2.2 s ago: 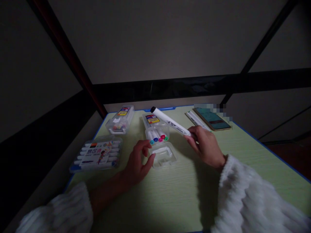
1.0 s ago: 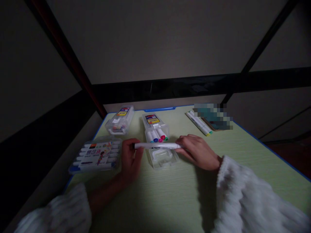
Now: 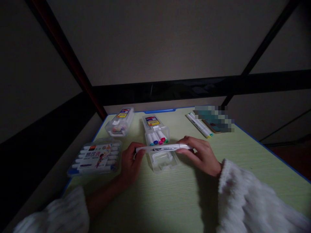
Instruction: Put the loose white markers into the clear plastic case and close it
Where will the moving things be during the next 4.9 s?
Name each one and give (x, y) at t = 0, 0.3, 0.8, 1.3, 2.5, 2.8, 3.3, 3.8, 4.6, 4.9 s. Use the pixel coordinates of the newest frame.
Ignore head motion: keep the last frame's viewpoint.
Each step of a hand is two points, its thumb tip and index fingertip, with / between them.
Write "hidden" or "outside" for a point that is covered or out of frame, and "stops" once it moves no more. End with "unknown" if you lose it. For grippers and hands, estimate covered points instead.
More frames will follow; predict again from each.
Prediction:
white marker with black ends: (163, 148) (165, 147) (166, 147) (167, 144) (171, 147) (174, 146) (176, 147) (182, 140) (173, 138) (171, 140)
left hand: (144, 147)/(145, 150) (143, 146)/(145, 150) (145, 147)/(146, 153) (147, 149)/(148, 150) (149, 152)/(152, 154) (148, 150)/(151, 156) (148, 149)/(151, 154) (146, 148)/(149, 149) (148, 150)/(152, 153) (148, 151)/(153, 154)
right hand: (177, 150)/(177, 150) (176, 149)/(176, 148) (177, 146)/(178, 147) (177, 141)/(179, 140) (184, 142)/(178, 143) (195, 143)/(179, 141) (203, 140)/(183, 145) (217, 132)/(195, 137) (198, 145)/(181, 140) (189, 152)/(176, 142)

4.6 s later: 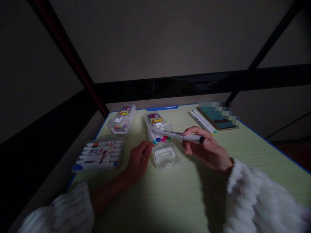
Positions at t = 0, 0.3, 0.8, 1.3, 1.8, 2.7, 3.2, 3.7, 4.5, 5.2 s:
white marker with black ends: (176, 135) (175, 137) (172, 139) (168, 139) (167, 139) (164, 138) (163, 137) (162, 137) stops
left hand: (150, 147)/(155, 150) (151, 148)/(155, 151) (153, 155)/(160, 153) (158, 164)/(169, 151) (159, 163)/(169, 151) (159, 160)/(166, 149) (159, 159)/(166, 148) (159, 158)/(165, 146) (159, 158)/(166, 145) (159, 157)/(165, 142)
right hand: (204, 142)/(185, 137) (194, 149)/(179, 139) (183, 156)/(173, 143) (174, 155)/(169, 144) (172, 155)/(165, 145) (169, 152)/(161, 145) (168, 150)/(160, 144) (168, 150)/(161, 142) (168, 149)/(160, 139) (168, 149)/(165, 144)

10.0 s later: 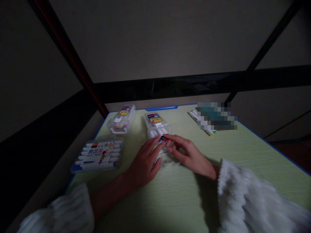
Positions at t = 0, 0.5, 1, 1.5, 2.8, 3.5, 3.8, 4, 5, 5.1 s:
left hand: (159, 157)/(166, 144) (160, 158)/(167, 144) (164, 162)/(168, 144) (162, 160)/(166, 144) (159, 160)/(166, 152) (158, 166)/(166, 165) stops
right hand: (169, 149)/(161, 135) (169, 148)/(161, 136) (168, 148)/(162, 135) (168, 148)/(161, 136) (174, 146)/(177, 151) (194, 128)/(192, 124) (202, 129)/(204, 123) (204, 129)/(207, 125) (201, 131)/(204, 126) (200, 131)/(201, 126)

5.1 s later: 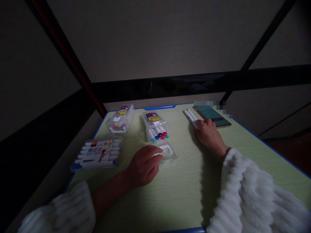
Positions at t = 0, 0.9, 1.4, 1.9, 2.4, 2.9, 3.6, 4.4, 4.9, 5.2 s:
white marker with yellow ends: (192, 120) (185, 124) (186, 124) (186, 123) (184, 120) (183, 114) (174, 114) (161, 127) (158, 132) (156, 134)
white marker with green ends: (196, 118) (189, 121) stops
left hand: (157, 161)/(164, 161) (156, 161)/(164, 161) (157, 160)/(164, 161) (157, 160)/(164, 161) (157, 161)/(164, 161) (158, 160)/(164, 160) (157, 159)/(165, 155) (157, 160)/(163, 143) stops
right hand: (197, 129)/(198, 124) (194, 133)/(194, 130) (191, 131)/(195, 131) (193, 129)/(197, 130) (193, 128)/(194, 129) (188, 124)/(191, 127) (182, 130)/(183, 133) (175, 140)/(174, 141) (173, 144)/(171, 145) (172, 146)/(171, 147)

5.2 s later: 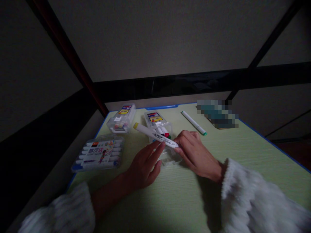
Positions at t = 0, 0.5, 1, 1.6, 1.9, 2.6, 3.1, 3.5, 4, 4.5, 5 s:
white marker with yellow ends: (157, 137) (156, 137) (154, 141) (154, 144) (155, 142) (165, 141) (167, 140) (167, 141) (167, 141) stops
left hand: (159, 161)/(166, 145) (158, 161)/(164, 145) (158, 160)/(162, 142) (148, 155)/(137, 139) (141, 150)/(131, 134) (141, 147)/(141, 144) (146, 148)/(146, 144) (147, 148)/(148, 144) (147, 148)/(150, 145) stops
right hand: (174, 148)/(173, 149) (175, 148)/(171, 149) (175, 153)/(171, 151) (175, 153)/(171, 150) (177, 152)/(172, 148) (180, 138)/(181, 139) (180, 133)/(181, 136) stops

